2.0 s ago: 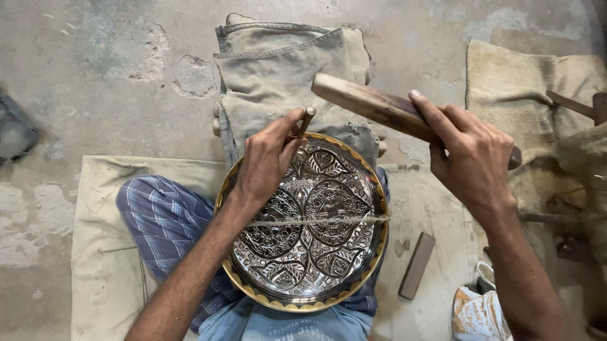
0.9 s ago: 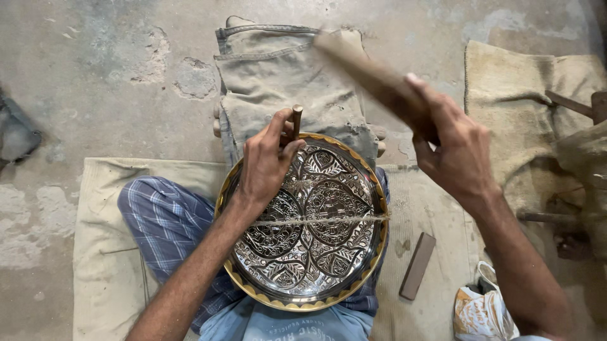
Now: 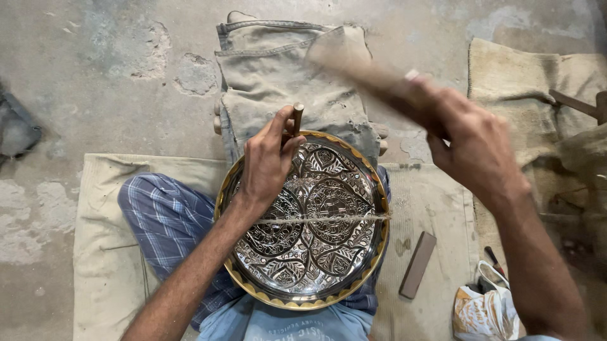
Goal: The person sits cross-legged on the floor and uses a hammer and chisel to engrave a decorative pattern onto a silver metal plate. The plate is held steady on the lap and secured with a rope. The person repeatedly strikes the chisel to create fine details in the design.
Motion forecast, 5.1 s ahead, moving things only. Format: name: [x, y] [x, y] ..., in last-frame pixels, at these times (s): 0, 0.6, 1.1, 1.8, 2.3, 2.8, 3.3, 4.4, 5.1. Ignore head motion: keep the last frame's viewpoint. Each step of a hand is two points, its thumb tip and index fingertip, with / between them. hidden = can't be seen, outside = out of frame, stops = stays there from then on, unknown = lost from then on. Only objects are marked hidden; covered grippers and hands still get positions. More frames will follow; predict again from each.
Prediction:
wooden stick mallet: [398, 94] [418, 109] [424, 101] [395, 80] [427, 103] [420, 105] [414, 100] [410, 105] [426, 120]
right hand: [434, 124]/[423, 83] [430, 113]/[395, 86] [450, 115]/[409, 79] [427, 108]/[416, 50] [443, 111]/[399, 76] [435, 105]/[389, 79] [426, 103]/[387, 74] [431, 129]/[423, 86] [433, 131]/[410, 103]

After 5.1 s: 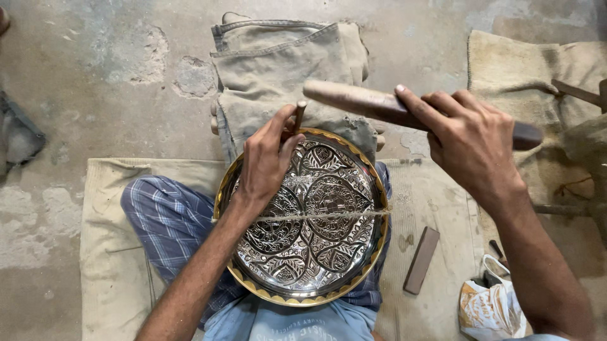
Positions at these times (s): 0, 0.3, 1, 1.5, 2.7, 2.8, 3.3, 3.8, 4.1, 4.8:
small metal chisel: [297, 122] [205, 142] [208, 176] [184, 180] [317, 128] stops
wooden stick mallet: [421, 114] [402, 136] [395, 183] [401, 203] [417, 129] [420, 126] [421, 116] [443, 116] [451, 120] [448, 123]
left hand: [296, 129]/[294, 106] [229, 159]/[207, 141] [225, 183]/[217, 184] [206, 180]/[198, 180] [324, 139]/[318, 112] stops
right hand: [429, 124]/[404, 97] [400, 175]/[407, 155] [386, 210]/[388, 180] [388, 230]/[387, 198] [414, 179]/[435, 131] [417, 173]/[437, 128] [443, 147]/[441, 101] [447, 131]/[437, 94] [449, 135]/[423, 103] [451, 132]/[419, 105]

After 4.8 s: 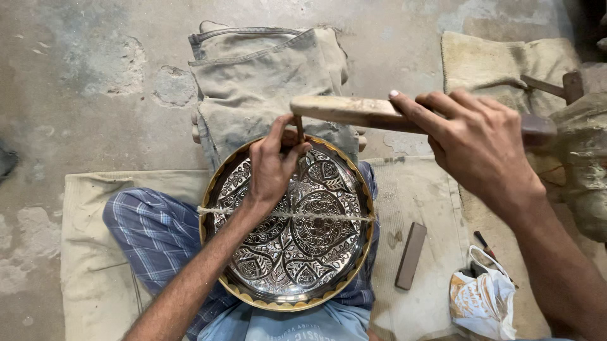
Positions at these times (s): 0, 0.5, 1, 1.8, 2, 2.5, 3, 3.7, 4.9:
wooden stick mallet: [423, 117] [421, 108] [426, 110] [419, 110] [419, 104] [420, 111] [418, 112] [397, 73] [406, 94]
right hand: [426, 126]/[394, 101] [426, 116]/[403, 86] [423, 117]/[398, 96] [425, 118]/[399, 90] [430, 114]/[408, 85] [423, 123]/[394, 95] [425, 122]/[395, 96] [419, 115]/[418, 58] [425, 107]/[410, 70]

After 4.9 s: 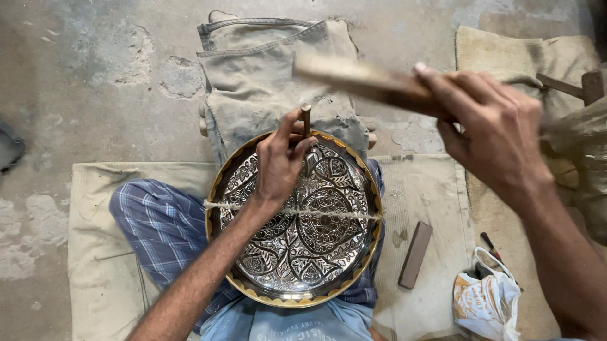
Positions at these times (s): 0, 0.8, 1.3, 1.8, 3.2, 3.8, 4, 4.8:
wooden stick mallet: [422, 97] [428, 98] [413, 76] [415, 71] [437, 110] [416, 90] [413, 69] [442, 105]
right hand: [441, 110]/[428, 72] [447, 115]/[426, 74] [437, 113]/[437, 58] [433, 113]/[435, 59] [440, 118]/[412, 93] [434, 122]/[416, 74] [436, 107]/[440, 56] [441, 112]/[411, 90]

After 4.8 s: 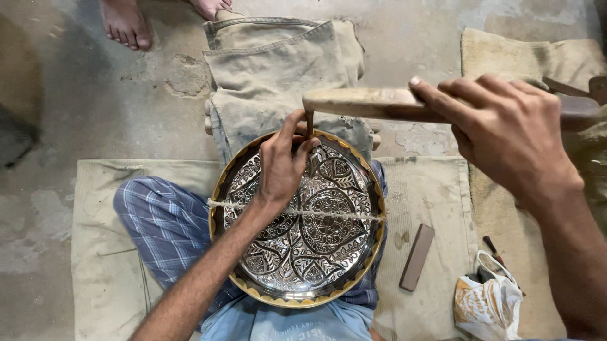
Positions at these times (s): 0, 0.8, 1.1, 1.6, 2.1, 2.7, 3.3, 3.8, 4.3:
wooden stick mallet: [450, 107] [451, 110] [430, 88] [429, 95] [447, 104] [423, 83] [453, 105] stops
right hand: [449, 114]/[419, 92] [449, 114]/[414, 93] [452, 106]/[436, 64] [440, 102]/[423, 68] [448, 102]/[417, 81] [438, 116]/[425, 78] [452, 106]/[418, 88] [456, 107]/[413, 82] [447, 107]/[411, 86]

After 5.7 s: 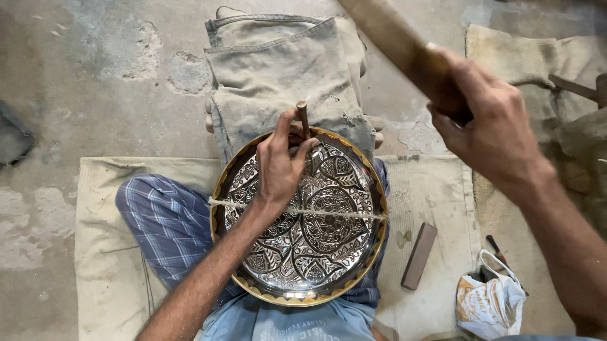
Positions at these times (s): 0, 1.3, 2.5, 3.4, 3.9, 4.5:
wooden stick mallet: [422, 64] [425, 80] [410, 78] [440, 98] [441, 100] [407, 76]
right hand: [432, 106]/[434, 55] [444, 110]/[423, 65] [437, 94]/[420, 52] [439, 106]/[401, 80] [442, 108]/[407, 83] [437, 103]/[419, 48]

